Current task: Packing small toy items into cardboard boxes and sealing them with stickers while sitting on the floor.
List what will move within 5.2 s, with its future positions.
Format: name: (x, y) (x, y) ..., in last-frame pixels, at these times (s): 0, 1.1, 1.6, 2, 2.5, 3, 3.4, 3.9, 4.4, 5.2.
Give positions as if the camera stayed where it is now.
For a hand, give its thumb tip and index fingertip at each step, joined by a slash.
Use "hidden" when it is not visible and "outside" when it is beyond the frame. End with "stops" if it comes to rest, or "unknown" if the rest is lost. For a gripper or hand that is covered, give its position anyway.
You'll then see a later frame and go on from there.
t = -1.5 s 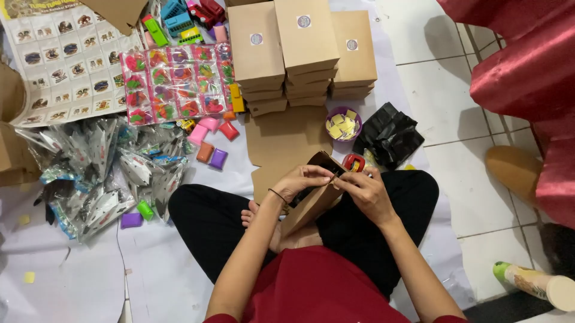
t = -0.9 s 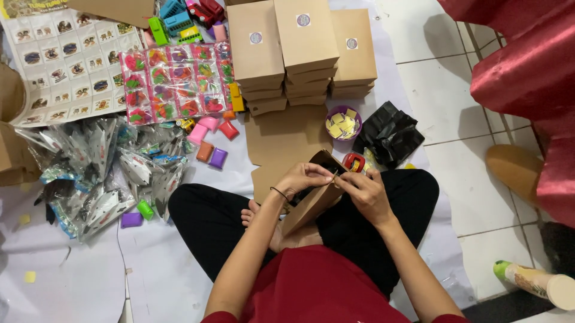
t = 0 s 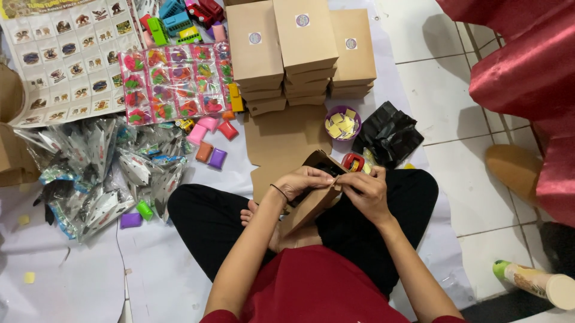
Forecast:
brown cardboard box: (313, 197) (323, 198) (324, 199) (324, 195) (325, 196) (326, 196) (327, 197) (325, 195) (326, 191) (325, 191)
left hand: (333, 181)/(334, 178) (332, 177)/(335, 181) (334, 175)/(337, 178) (331, 162)/(331, 169) (332, 171)/(334, 171) (338, 172)/(341, 170) (343, 185)/(343, 180) (343, 189)/(340, 170) (329, 158)/(335, 145) (304, 190)/(295, 179)
right hand: (339, 181)/(335, 182) (337, 178)/(335, 178) (336, 181)/(327, 168) (337, 173)/(336, 162) (343, 176)/(339, 169) (347, 174)/(344, 175) (349, 171)/(354, 169) (348, 173)/(341, 174) (347, 179)/(347, 170) (353, 171)/(354, 164)

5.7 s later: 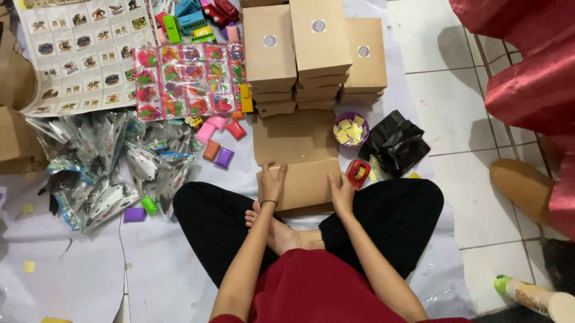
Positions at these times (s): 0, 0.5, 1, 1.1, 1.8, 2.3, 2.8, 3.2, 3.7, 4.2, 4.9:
brown cardboard box: (305, 185) (306, 184) (307, 184) (307, 184) (314, 189) (313, 192) (309, 193) (311, 199) (311, 197) (309, 192) (306, 181)
left hand: (284, 161)/(274, 162) (284, 158)/(277, 164) (281, 157)/(278, 162) (284, 157)/(278, 161) (288, 169)/(287, 172) (291, 168)/(290, 174) (292, 184)/(294, 178) (310, 191)/(311, 190) (305, 186)/(308, 183) (310, 183)/(308, 173) (286, 174)/(267, 162)
right hand: (328, 172)/(335, 170) (327, 163)/(334, 160) (329, 160)/(332, 157) (331, 160)/(335, 158) (347, 155)/(341, 153) (347, 165)/(339, 167) (325, 188)/(334, 187) (324, 192)/(316, 191) (324, 191)/(314, 191) (316, 189)/(313, 174) (338, 159)/(341, 144)

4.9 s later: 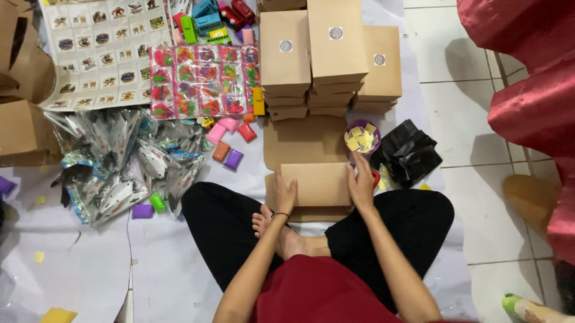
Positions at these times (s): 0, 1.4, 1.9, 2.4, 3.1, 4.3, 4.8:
round sticker on yellow backing: hidden hidden hidden (355, 133) (359, 177) (359, 239) (359, 235)
left hand: (295, 179)/(277, 166) (266, 186)/(248, 173) (256, 191)/(239, 180) (264, 195)/(250, 181) (355, 189)/(350, 172) (354, 270)/(363, 261) (357, 265)/(365, 257)
right hand: (349, 166)/(353, 151) (357, 135)/(361, 124) (366, 127)/(364, 124) (352, 141)/(353, 135) (362, 180)/(367, 170) (364, 253)/(364, 247) (366, 249)/(366, 243)

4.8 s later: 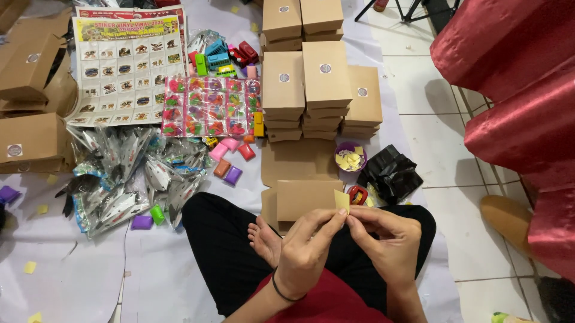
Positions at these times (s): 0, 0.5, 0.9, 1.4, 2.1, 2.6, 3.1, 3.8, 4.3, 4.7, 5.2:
round sticker on yellow backing: (341, 201) (342, 201) (342, 201) (343, 201) (346, 206) stops
left hand: (339, 220)/(345, 210) (339, 221)/(345, 209) (341, 220)/(345, 210) (342, 223)/(345, 211) (344, 225)/(348, 215) (345, 227)/(347, 218) stops
right hand: (348, 218)/(348, 212) (349, 218)/(347, 213) (349, 219)/(348, 213) (350, 220)/(349, 214) (353, 222)/(351, 219) (355, 225)/(352, 222) (354, 223)/(350, 223) (358, 224)/(355, 221) (359, 224)/(355, 223) (357, 224)/(356, 223) (354, 226)/(354, 223)

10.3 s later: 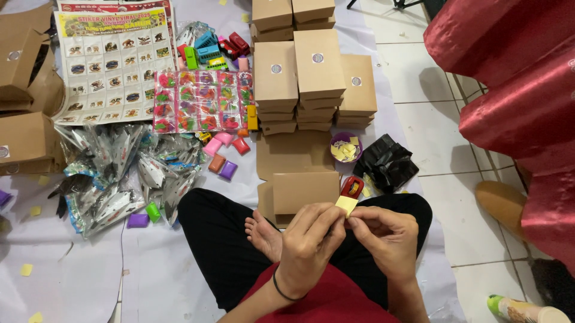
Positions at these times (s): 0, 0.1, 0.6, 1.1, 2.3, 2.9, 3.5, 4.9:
round sticker on yellow backing: (346, 205) (346, 203) (346, 201) (345, 200) (346, 201) (346, 200) (346, 200) (456, 199)
left hand: (341, 214)/(342, 214) (341, 214)/(343, 213) (341, 212)/(341, 210) (341, 212)/(342, 209) (341, 212)/(342, 211) (341, 212)/(343, 211) (343, 213)/(345, 211) (342, 149)/(342, 151)
right hand: (351, 220)/(350, 216) (351, 218)/(350, 215) (350, 218)/(349, 215) (351, 218)/(349, 213) (351, 217)/(350, 214) (350, 217)/(349, 213) (352, 215)/(351, 214) (461, 209)/(459, 207)

